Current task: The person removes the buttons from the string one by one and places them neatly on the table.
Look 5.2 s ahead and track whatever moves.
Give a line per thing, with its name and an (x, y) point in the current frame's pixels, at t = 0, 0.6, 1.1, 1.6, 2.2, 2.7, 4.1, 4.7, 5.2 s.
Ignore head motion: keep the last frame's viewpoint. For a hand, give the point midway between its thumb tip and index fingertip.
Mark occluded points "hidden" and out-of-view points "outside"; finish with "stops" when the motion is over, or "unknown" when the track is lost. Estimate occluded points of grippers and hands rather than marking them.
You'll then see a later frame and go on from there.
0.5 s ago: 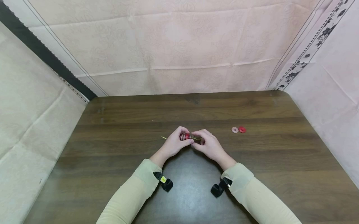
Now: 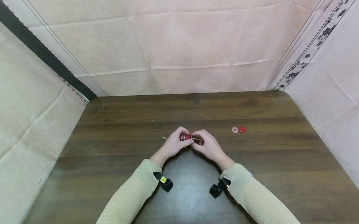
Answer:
small brown button: (191, 138) (196, 138) (199, 137) (204, 135) (210, 133) (214, 133) (226, 131) stops
right hand: (191, 140) (195, 138) (199, 138) (203, 135) (209, 133) (213, 133) (224, 132) stops

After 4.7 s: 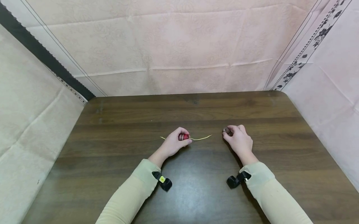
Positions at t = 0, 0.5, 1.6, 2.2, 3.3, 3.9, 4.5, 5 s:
maroon button: hidden hidden hidden hidden (190, 138) (194, 138) (206, 135) (208, 134)
right hand: (225, 131) (225, 130) (202, 137) (190, 140) (188, 140) (193, 138) (205, 136) (208, 135)

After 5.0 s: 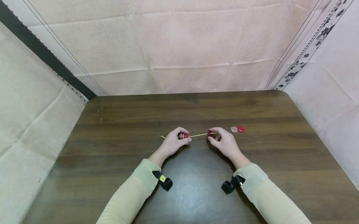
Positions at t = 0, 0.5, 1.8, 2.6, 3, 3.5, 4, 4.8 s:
maroon button: (209, 133) (214, 132) (219, 130) stops
right hand: (208, 134) (213, 132) (217, 130) (217, 130) (216, 130) (199, 135) (189, 139) (189, 138)

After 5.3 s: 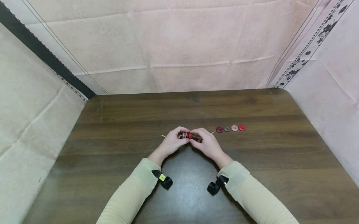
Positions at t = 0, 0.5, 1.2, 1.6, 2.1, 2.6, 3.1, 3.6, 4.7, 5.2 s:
red button: (190, 135) (194, 134) (207, 132) (213, 131) (221, 131) (224, 134) (222, 136) stops
right hand: (189, 137) (193, 136) (206, 133) (212, 132) (220, 132) (223, 136) (220, 138) (219, 138) (213, 136) (203, 137)

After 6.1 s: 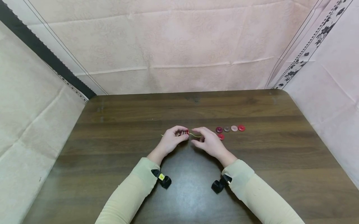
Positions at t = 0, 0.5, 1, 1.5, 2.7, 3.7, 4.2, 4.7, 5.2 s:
red button: hidden hidden (190, 133) (191, 134) (204, 132) (216, 131) (222, 130) (227, 131) (229, 133)
right hand: (191, 136) (188, 136) (189, 135) (190, 135) (203, 134) (214, 132) (219, 131) (224, 133) (226, 134)

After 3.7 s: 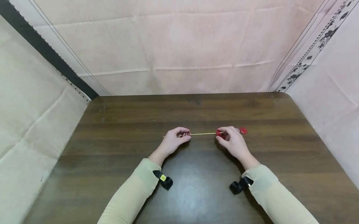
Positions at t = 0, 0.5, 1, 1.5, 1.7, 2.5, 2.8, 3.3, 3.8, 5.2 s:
red button: (218, 133) (224, 132) (228, 134) (230, 135) stops
right hand: (216, 134) (221, 133) (226, 135) (228, 136) (228, 137) (228, 138) (229, 139) (228, 135) (210, 136) (191, 138)

